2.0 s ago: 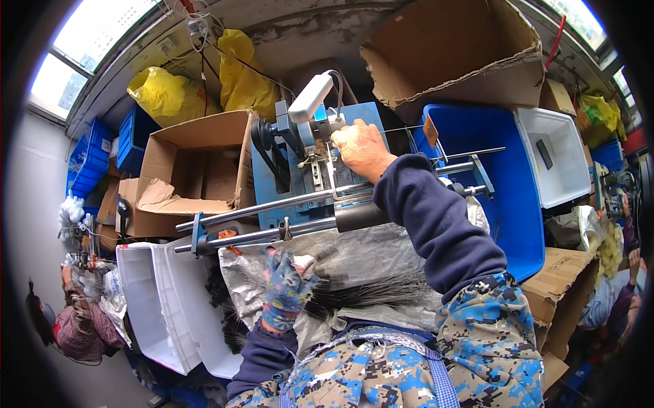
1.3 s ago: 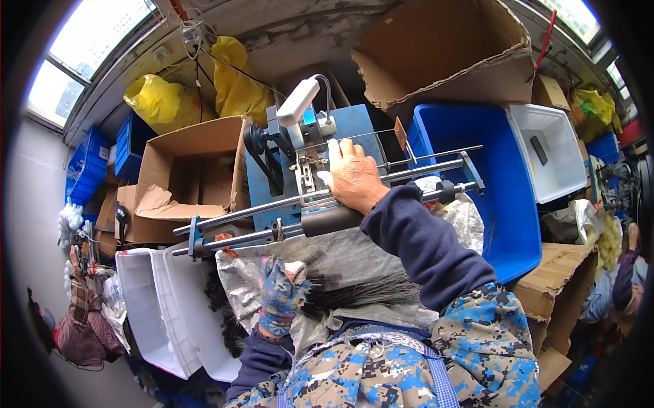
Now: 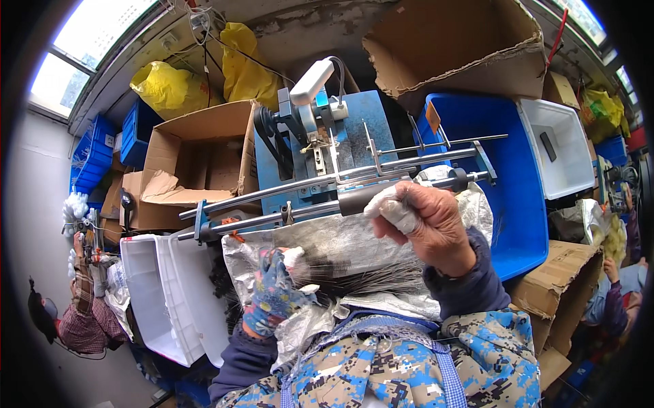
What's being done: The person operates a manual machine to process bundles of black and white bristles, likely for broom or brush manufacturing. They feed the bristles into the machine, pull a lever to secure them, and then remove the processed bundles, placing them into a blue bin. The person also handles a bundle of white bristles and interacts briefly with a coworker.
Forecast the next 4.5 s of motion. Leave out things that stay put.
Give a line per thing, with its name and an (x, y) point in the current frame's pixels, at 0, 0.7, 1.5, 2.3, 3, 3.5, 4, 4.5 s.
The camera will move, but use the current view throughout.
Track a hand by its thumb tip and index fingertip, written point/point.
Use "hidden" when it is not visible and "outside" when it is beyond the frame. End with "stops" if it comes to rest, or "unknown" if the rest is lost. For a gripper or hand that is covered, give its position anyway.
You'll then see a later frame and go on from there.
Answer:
sliding machine carriage with dark grip: (374, 199) (374, 199) (374, 199) (374, 199) (348, 205) (376, 198) stops
thin wire-stem black brush: hidden hidden (392, 120) (391, 117) (371, 121) (377, 120) hidden hidden
left hand: (309, 288)/(298, 252) (277, 272)/(269, 258) (293, 282)/(272, 261) (314, 288)/(303, 269) (308, 282)/(306, 272) (304, 285)/(297, 268) (274, 280)/(270, 274) (291, 269)/(276, 252)
right hand: (380, 219)/(371, 217) (408, 265)/(401, 251) (349, 134)/(349, 130) (350, 133)/(350, 128) (333, 160)/(347, 132) (373, 150)/(378, 127) (416, 223)/(409, 217) (373, 146)/(364, 138)

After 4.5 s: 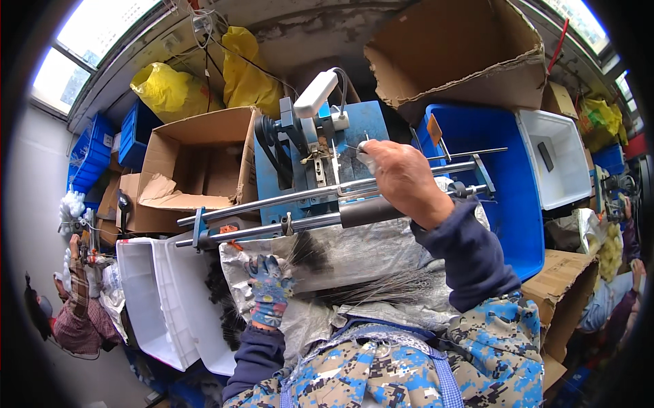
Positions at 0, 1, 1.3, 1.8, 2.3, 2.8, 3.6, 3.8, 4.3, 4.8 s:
thin wire-stem black brush: (368, 150) (396, 128) (395, 131) (396, 130) (395, 129) (383, 132) (382, 131) (390, 167) (418, 153) (395, 130)
left hand: (289, 277)/(274, 260) (293, 289)/(286, 270) (297, 290)/(295, 274) (303, 285)/(298, 277) (305, 287)/(299, 276) (314, 284)/(307, 274) (303, 279)/(297, 272) (278, 288)/(275, 281) (294, 284)/(289, 275) (300, 284)/(295, 275)
right hand: (375, 159)/(366, 151) (351, 143)/(348, 143) (348, 144)/(347, 144) (349, 145)/(349, 144) (351, 142)/(347, 141) (356, 167)/(369, 138) (393, 140)/(391, 135) (410, 180)/(406, 181) (424, 169)/(404, 172) (355, 145)/(352, 140)

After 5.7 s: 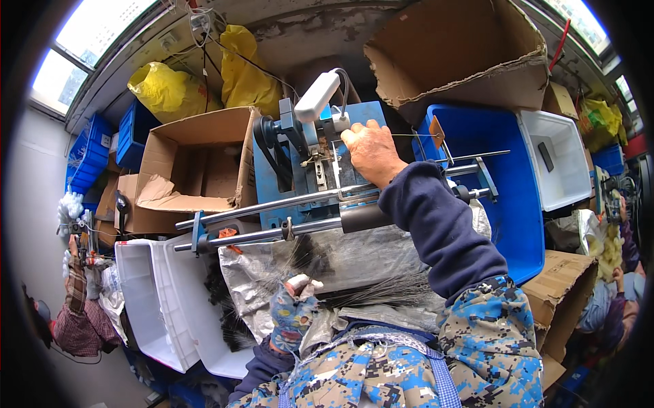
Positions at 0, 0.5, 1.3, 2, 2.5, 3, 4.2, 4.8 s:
thin wire-stem black brush: (395, 135) (374, 133) (373, 134) hidden hidden hidden hidden hidden
thin wire-stem black brush: hidden hidden hidden (317, 287) (401, 134) (397, 135) (396, 135) (403, 129)
left hand: (309, 288)/(307, 279) (312, 289)/(309, 279) (300, 290)/(294, 279) (334, 297)/(320, 268) (292, 276)/(280, 257) (283, 280)/(266, 259) (283, 280)/(277, 271) (304, 289)/(296, 275)
right hand: (354, 145)/(350, 142) (364, 172)/(373, 144) (369, 170)/(374, 146) (325, 297)/(314, 287) (359, 145)/(356, 141) (355, 148)/(353, 142) (349, 148)/(348, 144) (356, 147)/(360, 131)

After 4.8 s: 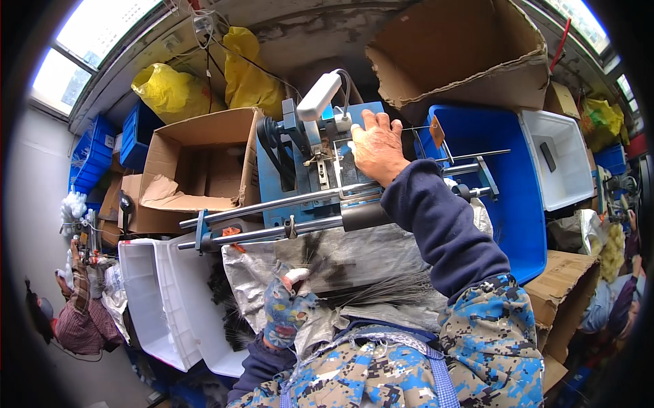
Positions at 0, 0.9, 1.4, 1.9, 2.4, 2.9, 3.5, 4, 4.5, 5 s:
sliding machine carriage with dark grip: (375, 215) (370, 215) (377, 213) (377, 213) (377, 213) (377, 213) (344, 220) (377, 214) stops
thin wire-stem black brush: (402, 129) (376, 134) (395, 169) (430, 150) (393, 131) (401, 129) (368, 135) (377, 133) hidden hidden
thin wire-stem black brush: hidden hidden hidden hidden hidden hidden hidden hidden (319, 268) (365, 162)
left hand: (305, 288)/(298, 274) (295, 284)/(291, 273) (275, 286)/(270, 275) (304, 291)/(303, 277) (304, 279)/(311, 278) (311, 280)/(317, 278) (315, 283)/(320, 280) (297, 279)/(302, 273) (297, 282)/(298, 271) (306, 275)/(306, 255)
right hand: (356, 147)/(359, 131) (360, 173)/(367, 146) (415, 187)/(410, 186) (417, 167)/(400, 162) (351, 146)/(348, 143) (356, 148)/(359, 132) (332, 176)/(345, 142) (384, 147)/(386, 125) (367, 261)/(362, 250) (371, 170)/(365, 159)

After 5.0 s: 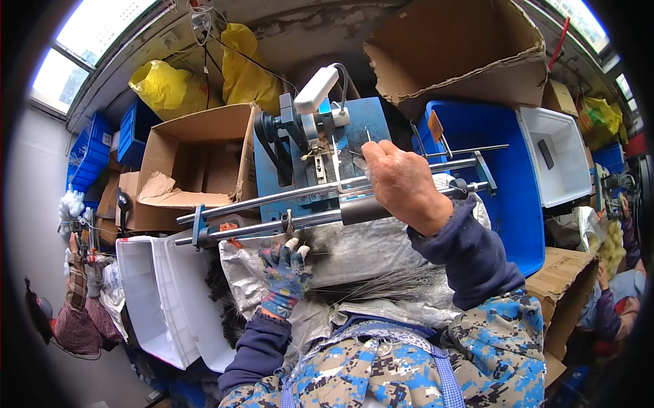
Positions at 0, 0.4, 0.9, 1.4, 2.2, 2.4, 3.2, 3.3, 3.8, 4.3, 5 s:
sliding machine carriage with dark grip: (377, 208) (377, 208) (377, 208) (377, 208) (358, 211) (323, 216) (377, 208) stops
thin wire-stem black brush: (366, 155) (395, 127) (395, 128) (394, 128) (380, 127) (356, 131) hidden hidden hidden hidden hidden
thin wire-stem black brush: hidden hidden hidden hidden hidden hidden hidden (322, 268) (365, 142) (399, 126) (396, 125)
left hand: (305, 269)/(305, 249) (293, 264)/(285, 250) (286, 271)/(281, 253) (298, 279)/(295, 264) (305, 280)/(304, 269) (304, 281)/(302, 270) (260, 274)/(263, 265) (301, 281)/(298, 267) (309, 292)/(310, 279) (311, 294)/(310, 280) (290, 284)/(288, 273)
right hand: (372, 164)/(366, 152) (352, 142)/(352, 136) (350, 144)/(349, 139) (347, 143)/(347, 139) (344, 167)/(357, 133) (317, 171)/(331, 145) (401, 231)/(391, 222) (352, 271)/(340, 254) (374, 149)/(368, 141) (358, 139)/(356, 135) (355, 140)/(352, 137)

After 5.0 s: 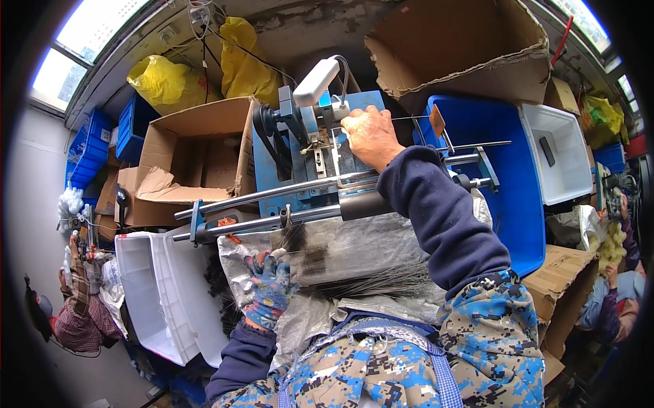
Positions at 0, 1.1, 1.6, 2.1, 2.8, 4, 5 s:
sliding machine carriage with dark grip: (373, 203) (347, 208) (377, 201) stops
thin wire-stem black brush: (395, 118) (371, 122) (379, 124) hidden hidden hidden hidden
left hand: (288, 280)/(287, 269) (286, 274)/(281, 269) (262, 270)/(260, 263) (322, 285)/(311, 262) (287, 268)/(273, 248) (214, 365)/(203, 355) (237, 344)/(245, 322)
right hand: (354, 134)/(351, 131) (338, 163)/(349, 131) (404, 135)/(401, 136) (359, 238)/(345, 238) (351, 135)/(348, 133) (365, 260)/(352, 258) (281, 354)/(289, 361)

